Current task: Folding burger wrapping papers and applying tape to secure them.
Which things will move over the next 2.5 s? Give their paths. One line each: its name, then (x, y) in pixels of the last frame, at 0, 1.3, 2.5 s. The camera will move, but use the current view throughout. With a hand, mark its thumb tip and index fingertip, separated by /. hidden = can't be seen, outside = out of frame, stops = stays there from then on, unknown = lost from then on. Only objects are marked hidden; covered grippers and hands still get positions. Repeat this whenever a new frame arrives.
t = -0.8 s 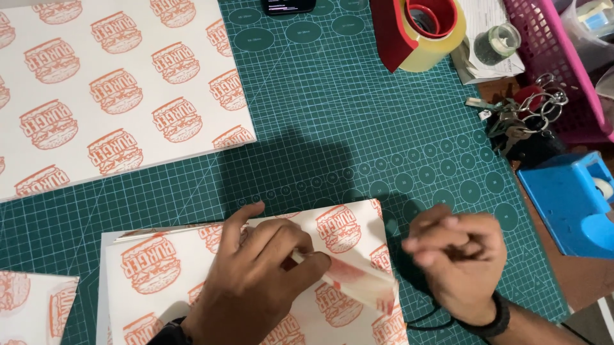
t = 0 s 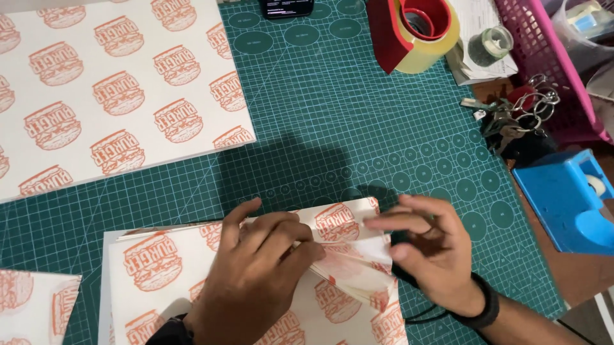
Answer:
right hand: (389, 249)/(404, 200) (374, 251)/(402, 235) (377, 253)/(408, 238)

